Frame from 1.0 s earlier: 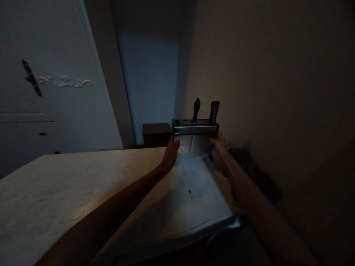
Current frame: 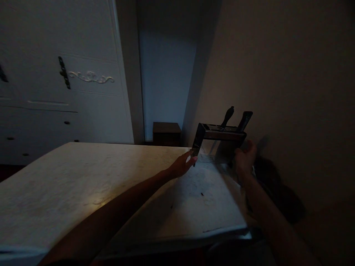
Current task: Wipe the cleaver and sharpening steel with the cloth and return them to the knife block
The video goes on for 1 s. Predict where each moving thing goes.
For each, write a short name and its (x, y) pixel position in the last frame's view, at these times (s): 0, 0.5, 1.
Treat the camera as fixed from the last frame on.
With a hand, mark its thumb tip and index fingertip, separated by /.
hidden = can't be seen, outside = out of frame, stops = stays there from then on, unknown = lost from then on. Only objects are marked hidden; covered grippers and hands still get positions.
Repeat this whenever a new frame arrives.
left hand: (197, 157)/(196, 153) (137, 159)/(140, 160) (136, 159)/(139, 160)
right hand: (236, 149)/(246, 139) (166, 168)/(161, 167) (154, 167)/(152, 169)

